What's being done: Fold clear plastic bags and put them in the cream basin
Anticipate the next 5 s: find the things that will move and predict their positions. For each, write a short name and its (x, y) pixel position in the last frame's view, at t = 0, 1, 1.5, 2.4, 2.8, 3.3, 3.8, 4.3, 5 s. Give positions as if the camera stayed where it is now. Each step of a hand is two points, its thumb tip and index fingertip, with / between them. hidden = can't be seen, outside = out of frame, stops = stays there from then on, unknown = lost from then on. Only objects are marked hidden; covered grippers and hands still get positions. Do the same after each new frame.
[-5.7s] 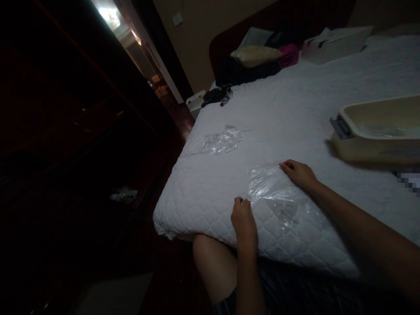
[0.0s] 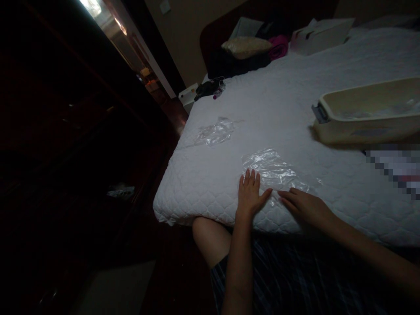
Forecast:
left hand: (271, 190)/(259, 174) (261, 192)/(258, 187) (263, 192)/(258, 183) (248, 192)/(248, 191) (243, 193)/(248, 188) (244, 193)/(251, 188) (247, 191)/(249, 186) (248, 190)/(249, 186) (254, 192)/(254, 187)
right hand: (282, 198)/(278, 195) (279, 197)/(280, 193) (289, 194)/(285, 183) (302, 179)/(300, 171) (267, 199)/(260, 195) (261, 198)/(255, 197) (260, 195)/(254, 193) (255, 194)/(253, 192) (257, 176)/(255, 173)

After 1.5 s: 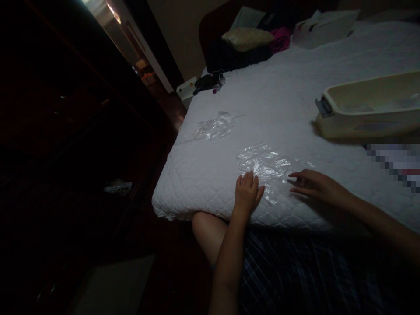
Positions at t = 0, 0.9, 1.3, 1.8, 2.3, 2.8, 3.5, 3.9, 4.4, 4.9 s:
left hand: (263, 187)/(259, 178) (249, 188)/(249, 186) (244, 188)/(248, 183) (245, 189)/(251, 183) (248, 186)/(250, 181) (249, 185)/(250, 181) (255, 187)/(255, 182) stops
right hand: (291, 188)/(286, 178) (304, 174)/(301, 166) (268, 193)/(261, 190) (262, 193)/(256, 192) (261, 189)/(255, 188) (256, 189)/(254, 187) (258, 171)/(256, 168) (259, 170)/(259, 166) (260, 170)/(261, 172) (275, 172)/(272, 171)

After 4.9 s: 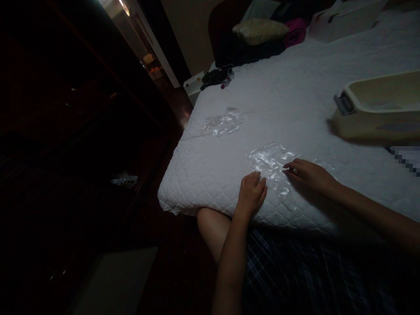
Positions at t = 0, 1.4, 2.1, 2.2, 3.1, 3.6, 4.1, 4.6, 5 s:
left hand: (266, 188)/(266, 180) (275, 188)/(273, 185) (275, 188)/(272, 187) (274, 188)/(272, 187) (273, 189)/(273, 187) (273, 189)/(278, 183) stops
right hand: (286, 171)/(282, 170) (287, 188)/(284, 190) (283, 173)/(287, 168) (283, 173)/(288, 168) (285, 169)/(287, 164) (283, 166)/(283, 167) (287, 168)/(283, 166) (292, 170)/(286, 167) (309, 193)/(297, 188)

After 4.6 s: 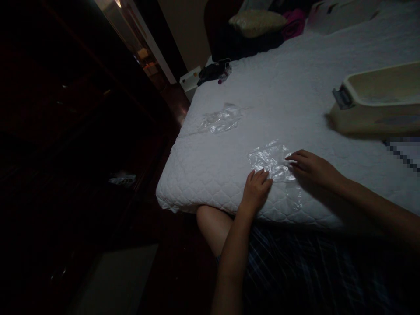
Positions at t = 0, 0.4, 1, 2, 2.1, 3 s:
left hand: (270, 184)/(271, 180) (271, 184)/(273, 179) (277, 190)/(281, 184) (278, 189)/(278, 186) (278, 189)/(278, 186) (280, 194)/(280, 193)
right hand: (290, 166)/(284, 162) (307, 188)/(295, 183) (303, 196)/(291, 190) (302, 194)/(291, 193) (301, 195)/(292, 193) (289, 182)/(286, 178)

